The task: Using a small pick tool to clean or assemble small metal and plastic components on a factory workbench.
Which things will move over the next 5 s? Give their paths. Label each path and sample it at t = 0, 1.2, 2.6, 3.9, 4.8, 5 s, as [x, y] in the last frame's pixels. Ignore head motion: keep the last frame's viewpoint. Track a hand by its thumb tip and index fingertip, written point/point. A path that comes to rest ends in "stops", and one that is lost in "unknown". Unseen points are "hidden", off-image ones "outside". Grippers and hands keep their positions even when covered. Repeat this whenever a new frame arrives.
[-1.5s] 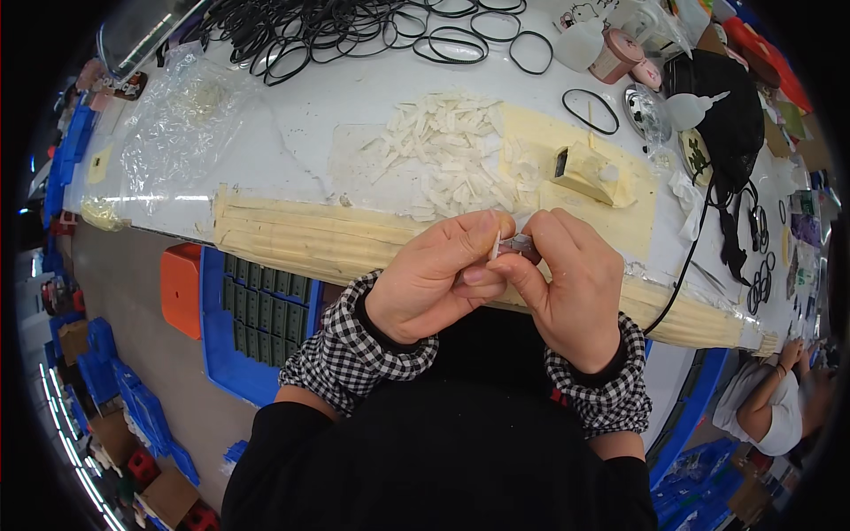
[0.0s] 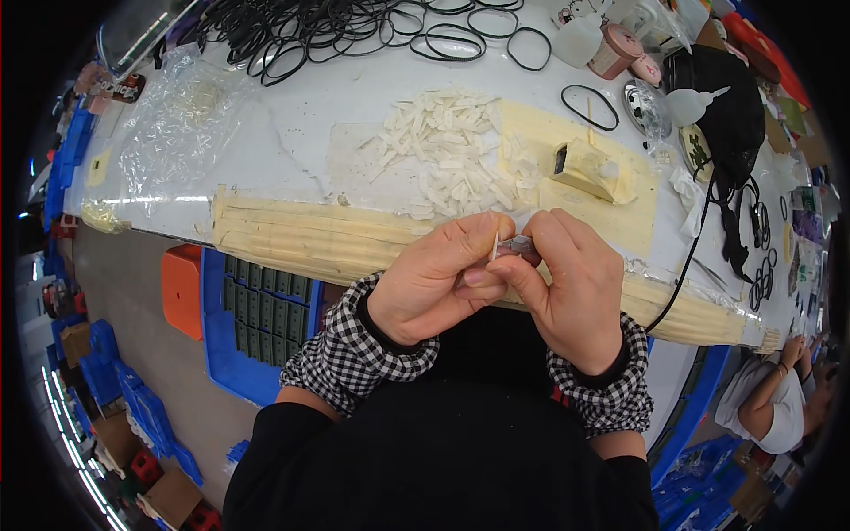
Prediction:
small metal blade tool: [518, 246] [522, 246] [582, 245] [524, 244] stops
small white plastic piece: hidden hidden [519, 225] [500, 249] stops
left hand: [484, 211]/[506, 245] [490, 211]/[499, 243] [498, 214]/[526, 214] [487, 216]/[499, 231] stops
right hand: [485, 269]/[529, 251] [493, 262]/[540, 251] [527, 234]/[541, 222] [488, 264]/[539, 251] stops

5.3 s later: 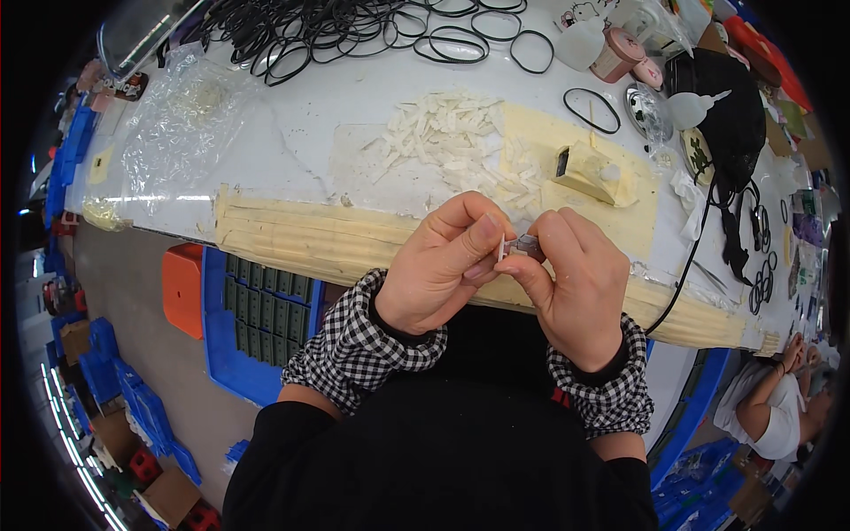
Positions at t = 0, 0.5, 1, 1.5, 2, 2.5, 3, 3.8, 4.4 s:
small metal blade tool: [525, 244] [526, 247] [580, 229] [523, 230] [562, 261] [528, 236] [523, 242] [526, 247] [559, 242]
small white plastic piece: [501, 248] [501, 251] [469, 218] hidden hidden hidden hidden hidden hidden
small white plastic piece: hidden hidden hidden hidden [507, 228] [504, 234] [502, 237] [503, 241] [483, 223]
left hand: [484, 215]/[499, 232] [486, 219]/[501, 235] [454, 190]/[469, 210] [438, 183]/[461, 182] [491, 212]/[503, 229] [491, 213]/[506, 234] [491, 214]/[502, 233] [490, 224]/[506, 238] [471, 210]/[480, 222]
right hand: [489, 264]/[541, 252] [489, 268]/[540, 255] [543, 230]/[566, 227] [526, 237]/[523, 222] [509, 253]/[529, 236] [494, 251]/[537, 240] [495, 255]/[538, 248] [495, 261]/[541, 252] [523, 248]/[553, 242]

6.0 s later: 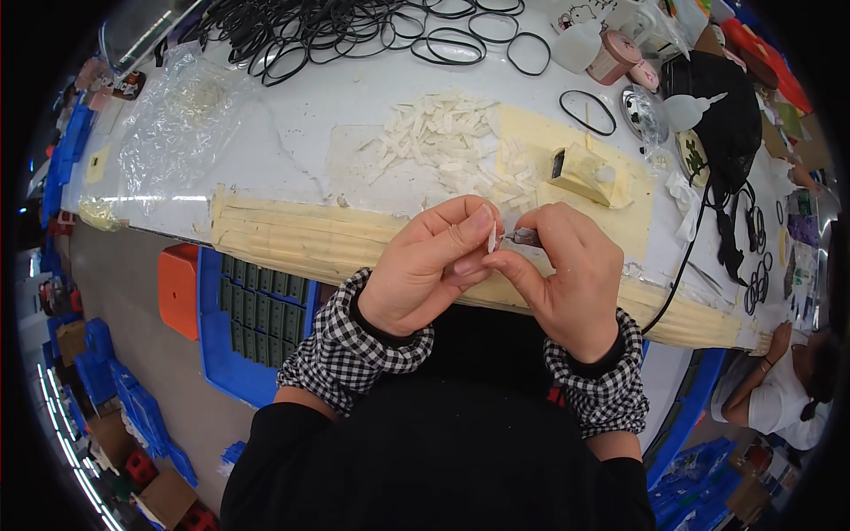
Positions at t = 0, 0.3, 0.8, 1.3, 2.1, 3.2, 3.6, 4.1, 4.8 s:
small metal blade tool: [523, 236] [520, 239] [518, 244] [515, 251] [528, 262] [547, 240] [523, 239] [510, 247] [511, 248]
small white plastic piece: hidden hidden hidden hidden hidden [496, 230] [481, 242] [486, 253] [485, 256]
left hand: [480, 208]/[495, 228] [480, 214]/[493, 234] [480, 217]/[492, 236] [479, 217]/[494, 231] [474, 214]/[486, 227] [476, 215]/[501, 212] [467, 210]/[487, 228] [474, 220]/[490, 231] [474, 224]/[490, 234]
right hand: [487, 259]/[527, 233] [486, 258]/[528, 242] [485, 261]/[530, 248] [484, 271]/[528, 253] [504, 263]/[533, 255] [504, 242]/[516, 241] [488, 266]/[520, 242] [478, 267]/[521, 250] [475, 272]/[523, 256]

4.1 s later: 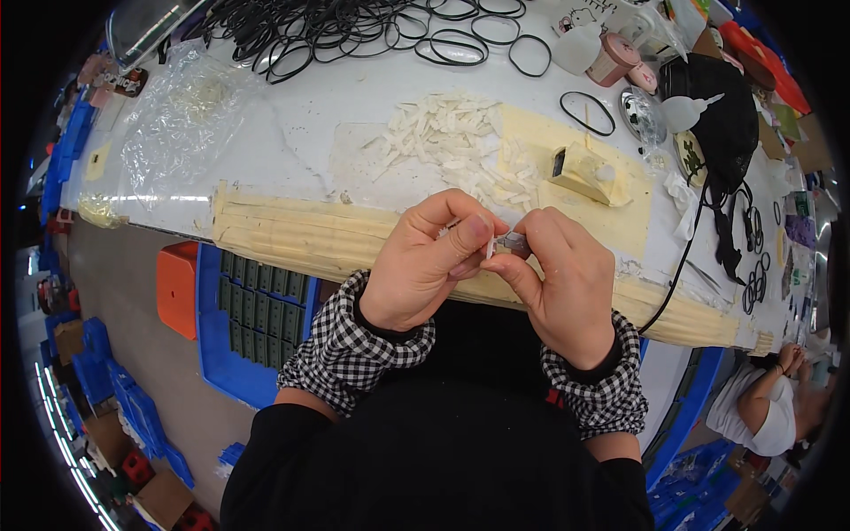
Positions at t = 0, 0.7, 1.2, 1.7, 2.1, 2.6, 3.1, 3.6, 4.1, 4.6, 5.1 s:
small metal blade tool: [513, 243] [513, 245] [514, 245] [514, 244] [565, 228] [527, 224] [525, 237] [518, 246] stops
small white plastic piece: [489, 248] [488, 251] [488, 251] [488, 251] [465, 223] hidden hidden hidden hidden hidden hidden
left hand: [477, 216]/[493, 227] [477, 220]/[493, 230] [476, 220]/[493, 233] [483, 221]/[493, 231] [452, 195]/[470, 210] [450, 187]/[464, 189] [478, 211]/[493, 227] [484, 218]/[494, 239] [480, 215]/[492, 234] [484, 215]/[487, 240] [482, 217]/[490, 241]
right hand: [481, 263]/[523, 247] [478, 268]/[525, 252] [480, 268]/[523, 253] [482, 267]/[526, 251] [523, 235]/[547, 227] [512, 229]/[521, 219] [487, 261]/[520, 234] [485, 265]/[528, 250] [484, 263]/[524, 246] [485, 264]/[533, 251] [485, 270]/[523, 244]

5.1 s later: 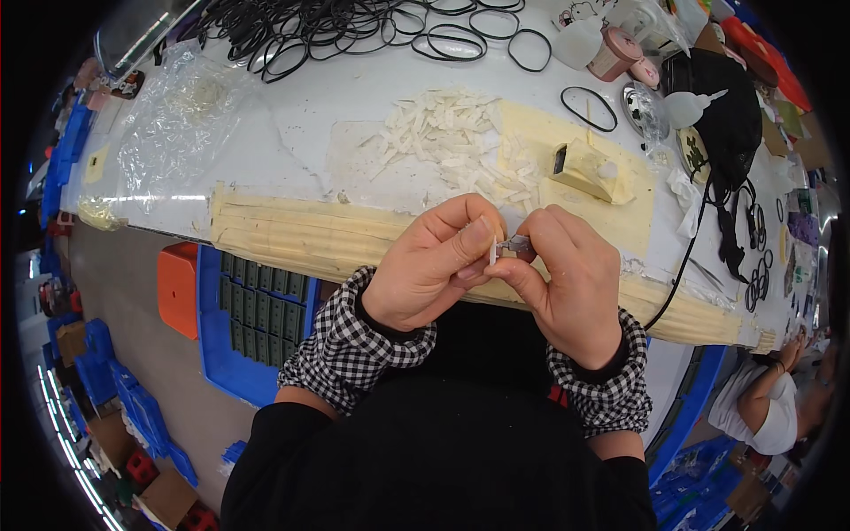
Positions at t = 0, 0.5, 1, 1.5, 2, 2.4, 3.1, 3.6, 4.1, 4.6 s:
small metal blade tool: [518, 244] [539, 236] [485, 256] [554, 258] [522, 245] [518, 247] [518, 253] [496, 236] [503, 237] [558, 234]
small white plastic piece: [493, 251] [477, 231] hidden hidden hidden hidden hidden hidden hidden hidden
small white plastic piece: hidden hidden hidden [501, 236] [494, 248] [494, 251] [492, 254] hidden hidden hidden
left hand: [480, 218]/[489, 242] [462, 202]/[473, 222] [402, 168]/[432, 170] [489, 216]/[499, 231] [486, 211]/[493, 252] [485, 213]/[491, 247] [482, 218]/[489, 249] [408, 170]/[435, 176] [416, 173]/[446, 178] [493, 213]/[513, 212]
right hand: [485, 271]/[523, 243] [499, 259]/[527, 242] [494, 256]/[492, 244] [505, 252]/[522, 242] [489, 266]/[537, 247] [488, 267]/[534, 252] [492, 272]/[534, 255] [492, 244]/[496, 230] [512, 236]/[511, 219] [521, 211]/[532, 205]

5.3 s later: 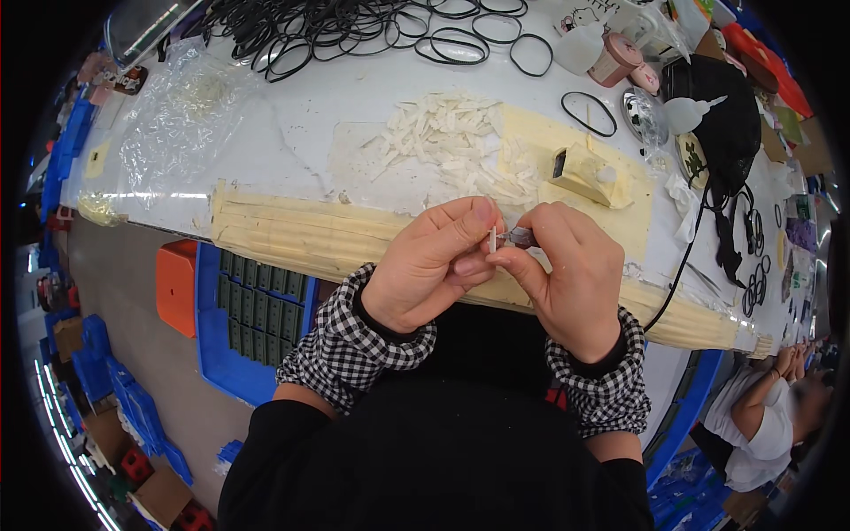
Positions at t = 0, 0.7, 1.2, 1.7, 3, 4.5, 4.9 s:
small metal blade tool: [519, 238] [515, 247] [515, 248] [515, 250] [512, 217] [515, 236] [511, 243]
left hand: [479, 198]/[493, 230] [481, 205]/[488, 239] [482, 211]/[490, 235] [481, 212]/[489, 236] [430, 173]/[459, 177] [475, 206]/[490, 232] [474, 206]/[490, 232]
right hand: [488, 257]/[527, 235] [488, 265]/[529, 248] [489, 265]/[538, 251] [491, 266]/[529, 245] [514, 226]/[522, 214] [483, 254]/[525, 238] [484, 257]/[527, 247]

